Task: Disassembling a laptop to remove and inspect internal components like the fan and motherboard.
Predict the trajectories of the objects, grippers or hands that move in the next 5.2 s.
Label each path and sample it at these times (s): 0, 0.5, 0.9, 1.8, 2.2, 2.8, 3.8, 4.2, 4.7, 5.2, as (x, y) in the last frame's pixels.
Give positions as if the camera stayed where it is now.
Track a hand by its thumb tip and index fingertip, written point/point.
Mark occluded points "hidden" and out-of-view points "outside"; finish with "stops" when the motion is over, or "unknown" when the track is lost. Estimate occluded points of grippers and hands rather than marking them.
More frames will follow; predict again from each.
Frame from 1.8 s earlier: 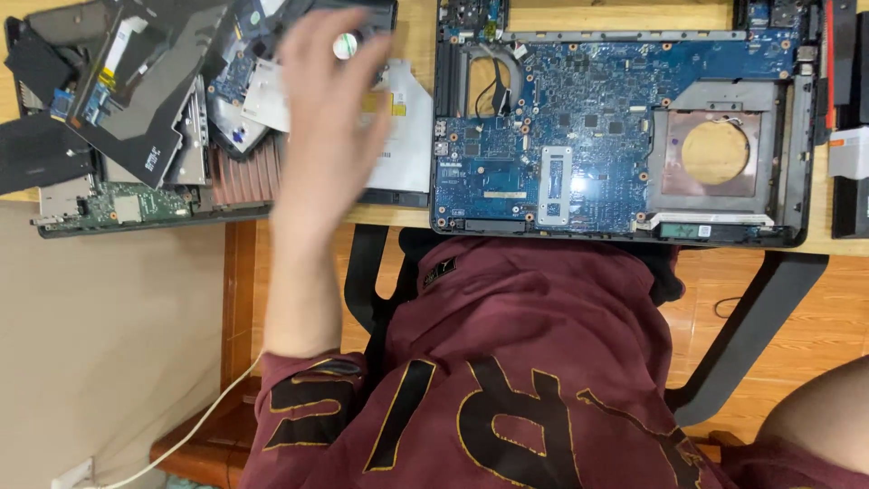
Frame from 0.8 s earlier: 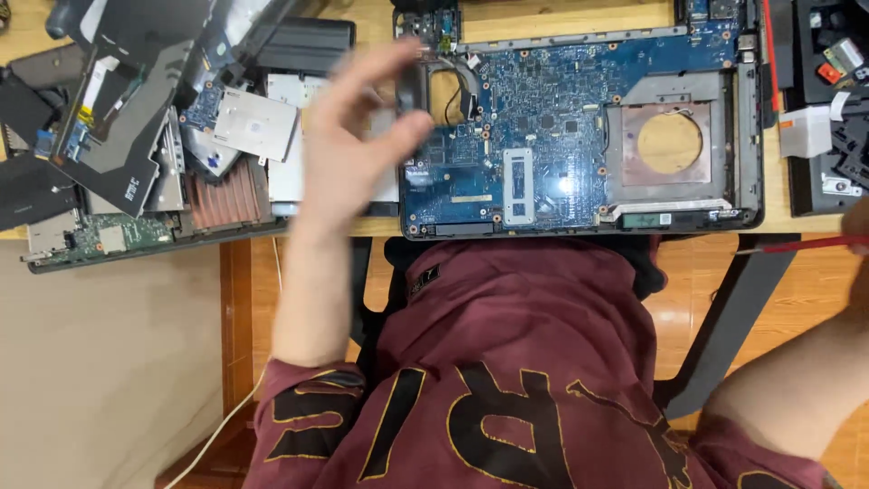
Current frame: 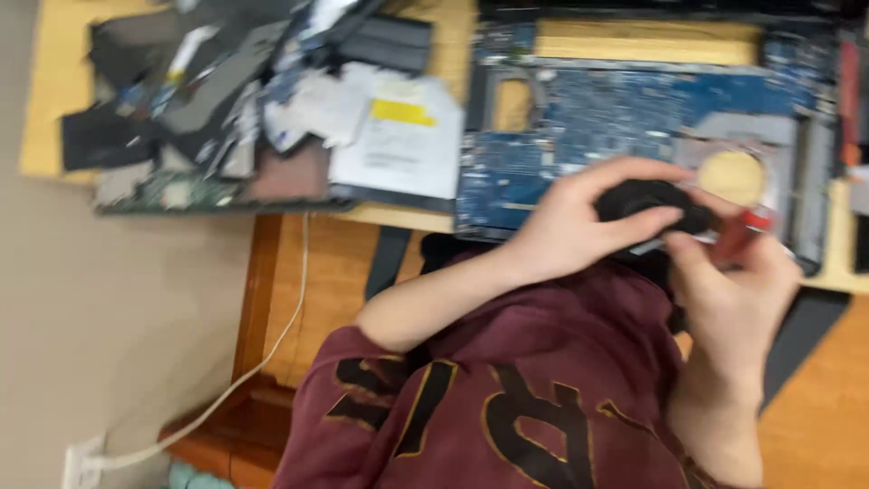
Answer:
black laptop cooling fan: (649, 209) (658, 218) (653, 225) (636, 239) (759, 268) (738, 290) (643, 256) (668, 227) (669, 233) (669, 236)
red-handled screwdriver: (740, 235) (739, 237) (741, 241) (731, 251) (851, 253) (818, 274) (718, 245) (751, 257) (756, 257) (762, 261)
opened Dell laptop with exposed blue motherboard: (638, 143) (638, 143) (638, 143) (638, 143) (620, 158) (608, 158) (641, 168) stops
left hand: (661, 217)/(673, 180) (661, 217)/(679, 187) (664, 243)/(684, 197) (640, 260)/(679, 205) (552, 283)/(577, 235) (504, 259)/(555, 241) (654, 244)/(676, 214) (667, 246)/(679, 174) (660, 214)/(680, 178) (674, 260)/(684, 177)
right hand: (669, 233)/(696, 196) (692, 224)/(711, 191) (687, 233)/(708, 204) (669, 243)/(686, 212) (802, 260)/(826, 220) (770, 285)/(769, 240) (672, 253)/(681, 226) (685, 254)/(717, 223) (693, 250)/(715, 223) (711, 247)/(723, 228)

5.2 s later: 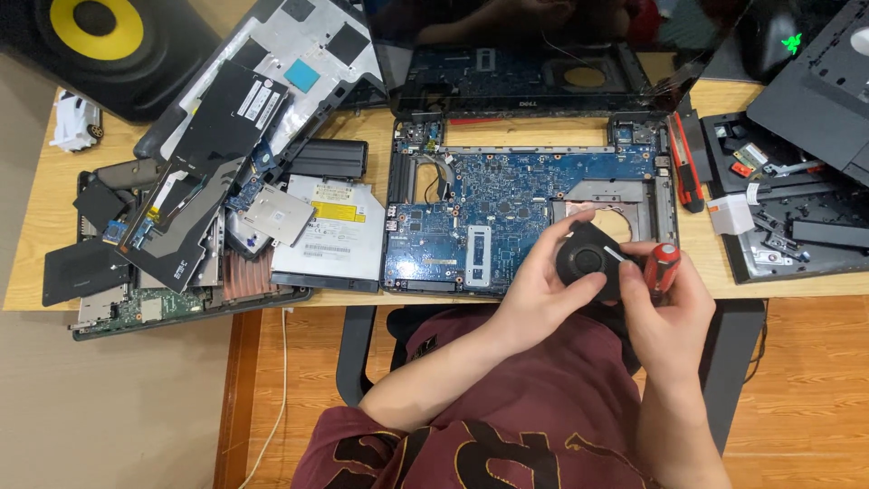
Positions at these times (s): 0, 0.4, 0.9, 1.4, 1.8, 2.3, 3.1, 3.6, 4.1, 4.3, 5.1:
black laptop cooling fan: (589, 261) (580, 266) (580, 266) (581, 267) (580, 266) (583, 267) (442, 190) (433, 186) (441, 194) (441, 201) (435, 191)
red-handled screwdriver: (661, 269) (645, 279) (647, 279) (653, 276) (649, 277) (656, 275) (587, 206) (588, 221) stops
left hand: (596, 279)/(588, 213) (583, 260)/(585, 224) (573, 257)/(585, 225) (589, 275)/(589, 222) (589, 271)/(587, 224) (582, 271)/(588, 223) (438, 179)/(430, 139) (442, 187)/(419, 136) (425, 180)/(423, 144) (425, 181)/(425, 146) (435, 191)/(422, 153)
right hand: (626, 266)/(630, 249) (609, 276)/(613, 258) (611, 275)/(613, 258) (616, 272)/(617, 256) (612, 273)/(613, 256) (617, 271)/(617, 257) (597, 232)/(602, 194) (839, 20)/(831, 17) (727, 55)/(763, 1) (744, 62)/(760, 40) (724, 41)/(762, 12)

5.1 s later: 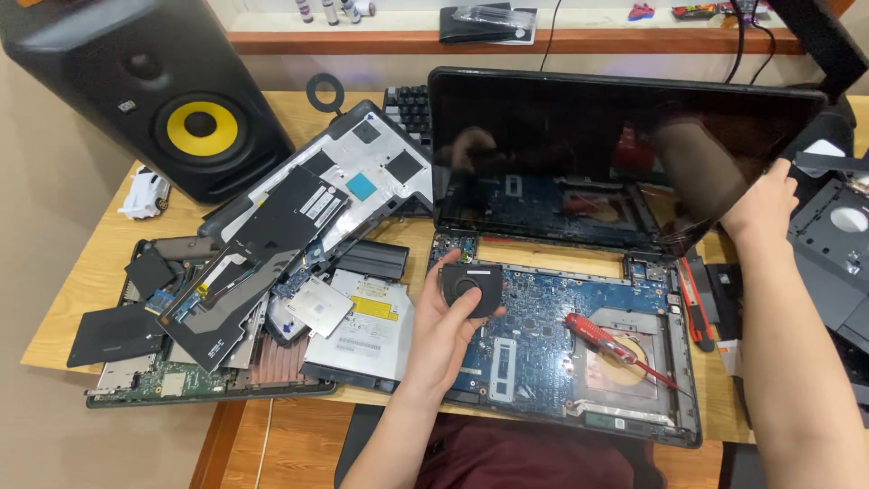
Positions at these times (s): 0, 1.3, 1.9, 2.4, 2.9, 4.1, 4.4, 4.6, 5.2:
left hand: (473, 290)/(463, 254) (450, 280)/(481, 257) (432, 272)/(473, 262) (428, 270)/(469, 257) (443, 273)/(480, 258) (436, 273)/(479, 268) (438, 272)/(482, 275) (438, 271)/(482, 274) (436, 274)/(482, 267)
right hand: (719, 187)/(750, 170) (722, 183)/(748, 181) (722, 190)/(749, 170) (718, 188)/(748, 170) (721, 186)/(748, 168) (732, 189)/(756, 169) (732, 189)/(751, 166) (730, 184)/(756, 168) (736, 180)/(766, 160)

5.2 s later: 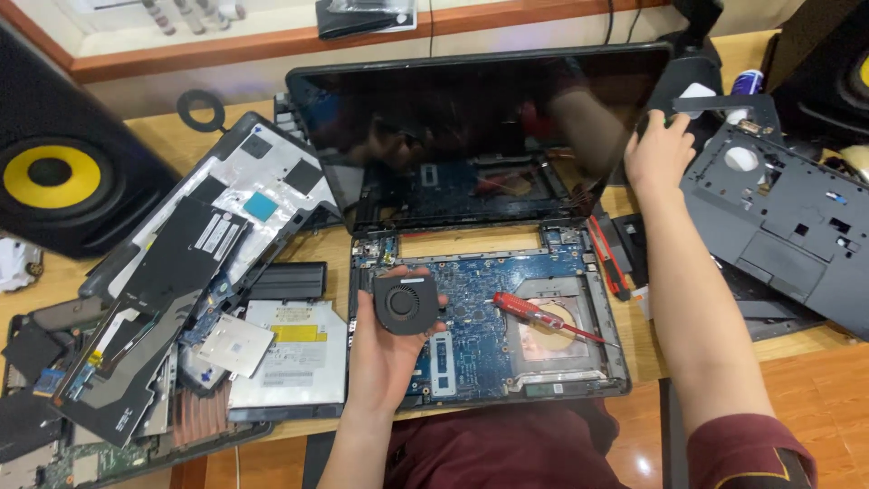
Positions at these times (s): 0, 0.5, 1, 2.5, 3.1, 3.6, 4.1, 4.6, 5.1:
black laptop cooling fan: (405, 304) (418, 309) (413, 311) (420, 308) (435, 317) (454, 314) (451, 303) (444, 307) (446, 310)
left hand: (360, 291)/(407, 273) (370, 296)/(413, 280) (365, 294)/(413, 286) (380, 293)/(417, 280) (441, 308)/(446, 289) (454, 315)/(462, 299) (432, 298)/(454, 283) stops

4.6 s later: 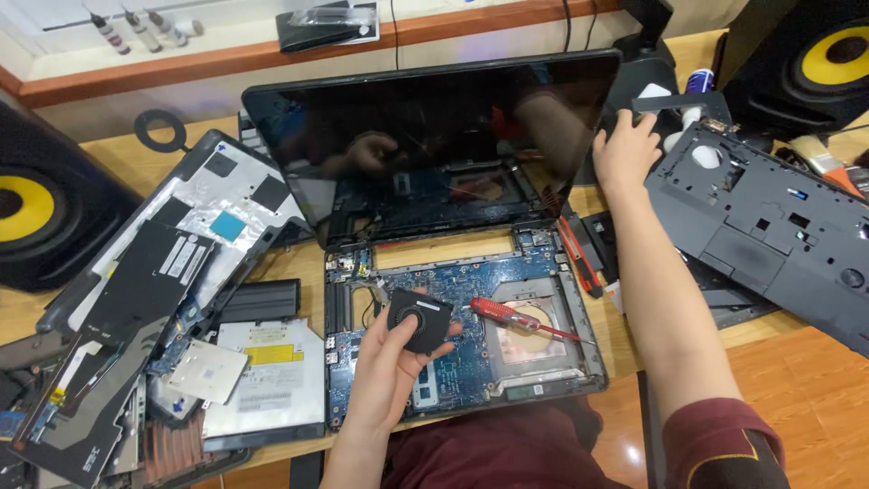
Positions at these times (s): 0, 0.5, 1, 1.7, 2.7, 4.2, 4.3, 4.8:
left hand: (411, 317)/(423, 292) (409, 317)/(427, 294) (422, 319)/(437, 299) (409, 314)/(428, 292) (418, 320)/(425, 282) (424, 323)/(437, 294) stops
right hand: (601, 134)/(622, 113) (597, 134)/(616, 113) (594, 140)/(607, 117) (593, 144)/(610, 122) (591, 142)/(617, 118) stops

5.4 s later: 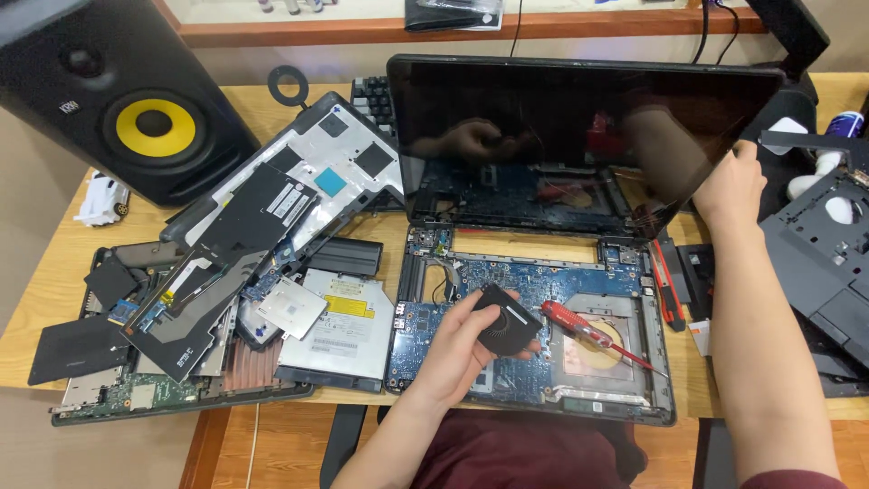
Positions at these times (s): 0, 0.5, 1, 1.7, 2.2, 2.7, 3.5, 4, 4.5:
right hand: (697, 166)/(710, 151) (696, 165)/(712, 142) (697, 162)/(712, 147) (701, 168)/(726, 149) (694, 162)/(722, 144) (695, 160)/(720, 144) (704, 166)/(734, 151) stops

